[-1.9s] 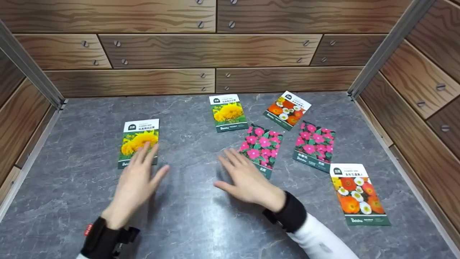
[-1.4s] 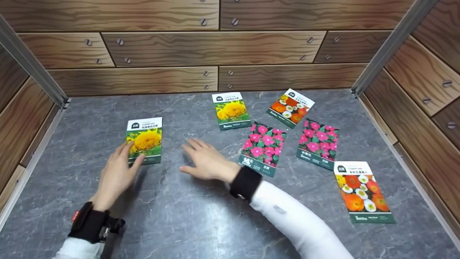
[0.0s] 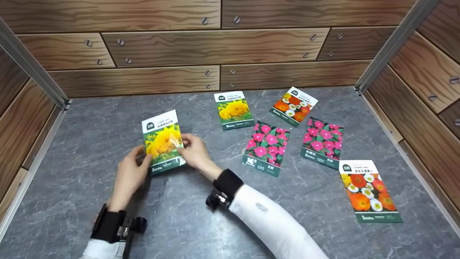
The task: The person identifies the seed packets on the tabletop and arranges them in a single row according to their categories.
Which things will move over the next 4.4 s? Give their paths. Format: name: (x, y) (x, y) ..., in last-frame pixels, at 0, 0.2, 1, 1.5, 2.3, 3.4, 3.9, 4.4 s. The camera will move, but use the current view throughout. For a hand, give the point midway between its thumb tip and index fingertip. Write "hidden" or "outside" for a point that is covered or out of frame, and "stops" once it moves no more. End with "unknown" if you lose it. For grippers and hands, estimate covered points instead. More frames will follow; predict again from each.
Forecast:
yellow sunflower seed packet: (163, 142) (169, 143) (174, 147) (181, 162) (184, 170) (162, 167) stops
left hand: (157, 153) (157, 150) (162, 151) (179, 170) (190, 185) (170, 184) (166, 183) (168, 175)
right hand: (186, 147) (193, 147) (200, 151) (205, 169) (201, 187) (182, 187) (177, 184) (177, 178)

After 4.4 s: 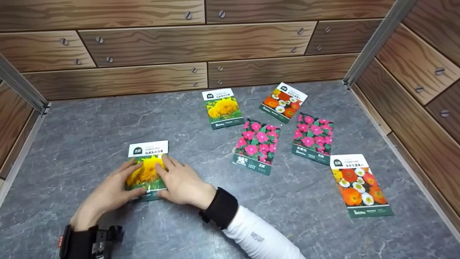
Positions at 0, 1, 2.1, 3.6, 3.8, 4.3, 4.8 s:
yellow sunflower seed packet: (223, 108) (223, 108) (222, 108) (209, 121) (205, 129) (205, 133) (205, 135)
left hand: (157, 178) (184, 162) (223, 127) (199, 138) (197, 143) (196, 146) (195, 148)
right hand: (166, 181) (215, 163) (240, 118) (236, 135) (235, 139) (235, 141) (233, 143)

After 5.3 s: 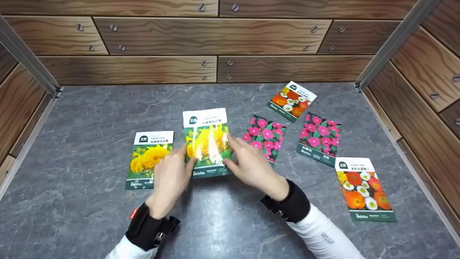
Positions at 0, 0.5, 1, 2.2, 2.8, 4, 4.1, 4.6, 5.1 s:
yellow sunflower seed packet: (208, 142) (207, 158) (205, 159) (197, 160) (192, 158) stops
left hand: (200, 155) (203, 174) (210, 172) (204, 177) (198, 176) (203, 161) (205, 160) (221, 157) (251, 154)
right hand: (232, 151) (229, 168) (225, 174) (216, 177) (210, 175) (219, 165) (227, 164) (270, 149) (280, 146)

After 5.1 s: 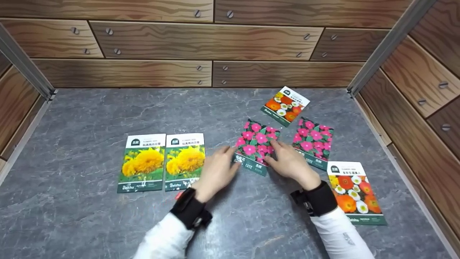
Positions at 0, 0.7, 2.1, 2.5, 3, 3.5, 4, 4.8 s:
pink periwinkle seed packet: (256, 146) (255, 147) (238, 134) (235, 139) (234, 147) (230, 156) stops
left hand: (245, 158) (252, 166) (226, 144) (225, 150) (234, 165) (233, 179) (231, 179) (228, 179)
right hand: (274, 150) (277, 142) (263, 140) (260, 143) (257, 151) (252, 162) (248, 171) (246, 172)

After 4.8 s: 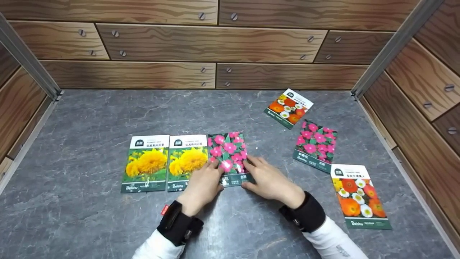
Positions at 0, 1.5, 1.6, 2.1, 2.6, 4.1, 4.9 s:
pink periwinkle seed packet: (316, 145) (316, 145) (316, 145) (299, 148) (282, 151) (272, 138) (271, 145)
left hand: (231, 181) (239, 165) (239, 163) (238, 160) (258, 163) (263, 152) (273, 170)
right hand: (249, 174) (277, 159) (287, 157) (284, 169) (289, 160) (296, 142) (293, 146)

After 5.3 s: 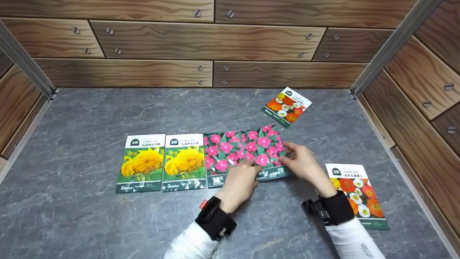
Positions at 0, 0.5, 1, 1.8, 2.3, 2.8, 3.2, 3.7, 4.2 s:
orange and white poppy seed packet: (357, 196) (357, 196) (357, 196) (357, 196) (354, 194) (328, 178) (324, 178) (327, 177) (321, 159)
left hand: (265, 179) (262, 181) (261, 181) (266, 176) (270, 164) (270, 164) (303, 184) (314, 201) (307, 165)
right hand: (286, 153) (281, 161) (280, 165) (285, 163) (331, 186) (308, 173) (339, 177) (346, 174) (341, 158)

